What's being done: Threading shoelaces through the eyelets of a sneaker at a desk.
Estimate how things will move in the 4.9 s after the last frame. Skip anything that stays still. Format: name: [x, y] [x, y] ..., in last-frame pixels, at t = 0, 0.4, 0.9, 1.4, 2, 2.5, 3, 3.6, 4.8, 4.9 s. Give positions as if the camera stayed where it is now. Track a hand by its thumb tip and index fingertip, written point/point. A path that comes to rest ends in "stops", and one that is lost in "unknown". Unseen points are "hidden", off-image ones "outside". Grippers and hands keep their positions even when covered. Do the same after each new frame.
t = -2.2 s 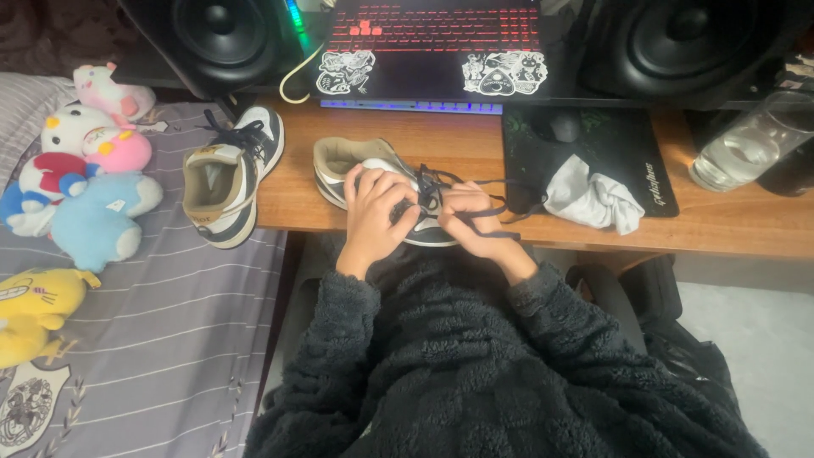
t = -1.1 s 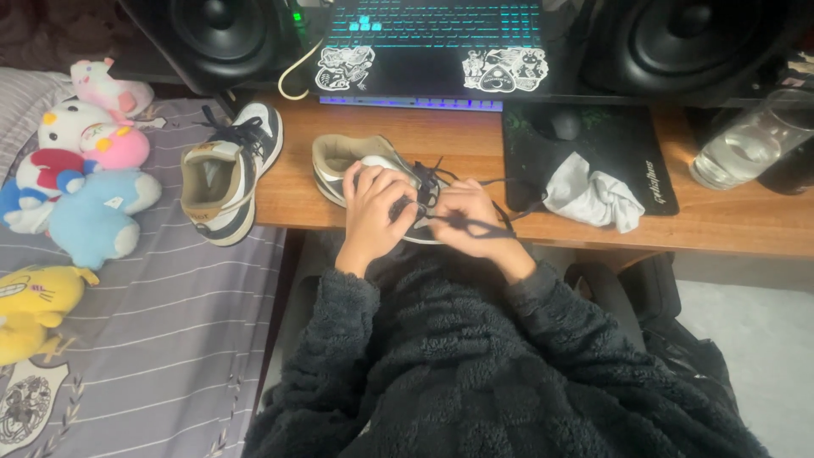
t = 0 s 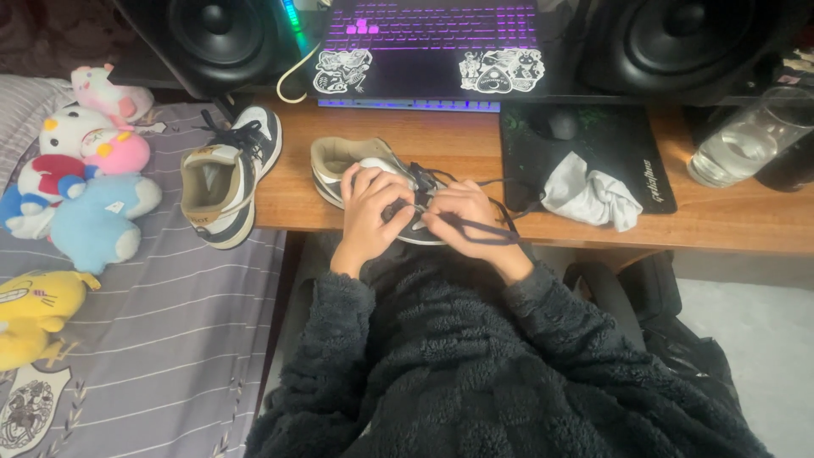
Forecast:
dark shoelace: [463, 221] [466, 222] [487, 208] [478, 189] [516, 174] [505, 176] stops
left hand: [417, 209]/[409, 207] [416, 206]/[410, 208] [416, 206]/[409, 206] [416, 205]/[411, 192] [416, 205]/[421, 178] [407, 183]/[418, 177] [413, 185]/[425, 175] [421, 185]/[423, 177] stops
right hand: [422, 218]/[438, 228] [426, 226]/[444, 229] [450, 210]/[465, 222] [521, 109]/[490, 129] [464, 171]/[471, 169] [437, 182]/[436, 177] [444, 171]/[444, 168] stops

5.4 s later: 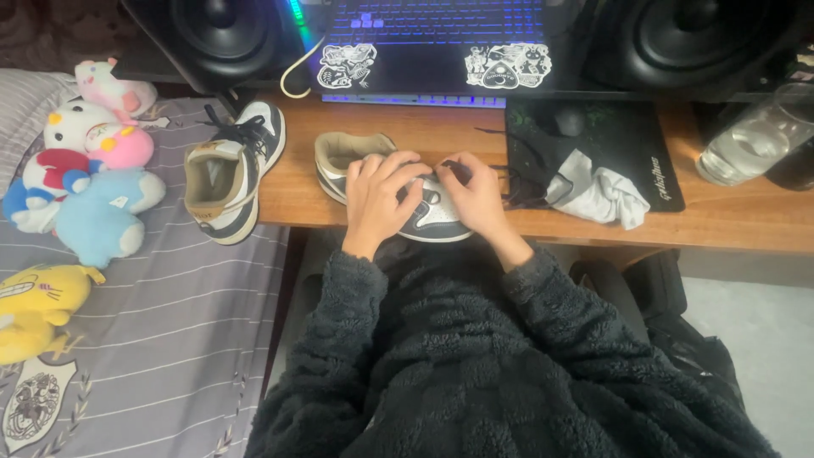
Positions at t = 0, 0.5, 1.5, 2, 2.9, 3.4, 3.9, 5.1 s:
dark shoelace: [504, 170] [460, 180] [446, 179] [446, 179] [446, 170] [448, 173] [454, 182] [457, 191]
right hand: [440, 168]/[439, 167] [451, 181]/[451, 155] [428, 183]/[433, 168] [432, 182]/[430, 170] [444, 168]/[447, 173] [440, 170]/[440, 170] [440, 170]/[442, 163] [442, 163]/[445, 157]

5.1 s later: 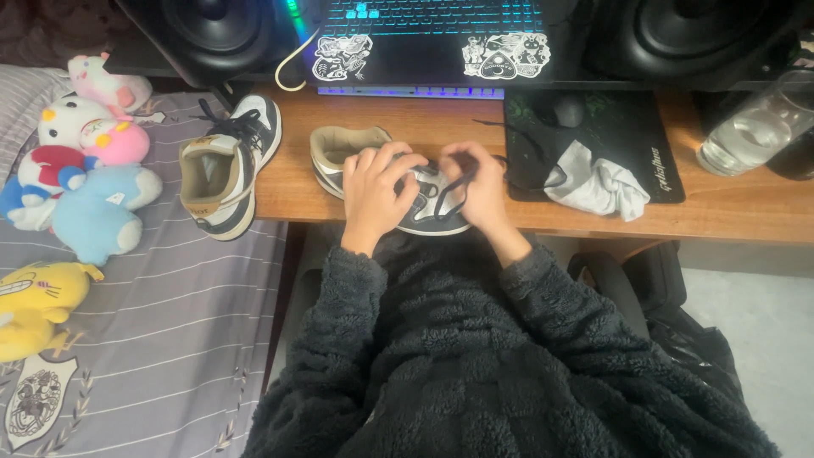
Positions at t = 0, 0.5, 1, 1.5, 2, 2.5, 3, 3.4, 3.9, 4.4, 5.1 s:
dark shoelace: [455, 184] [469, 182] [476, 186] [475, 189] [473, 194] [474, 199] stops
right hand: [440, 156]/[443, 150] [454, 149]/[453, 149] [453, 152]/[451, 152] [456, 149]/[450, 153] [443, 154]/[442, 158] [439, 159]/[436, 156] [436, 158]/[438, 162] [441, 155]/[445, 160] [440, 156]/[437, 160] [438, 154]/[438, 163] [465, 148]/[463, 146]

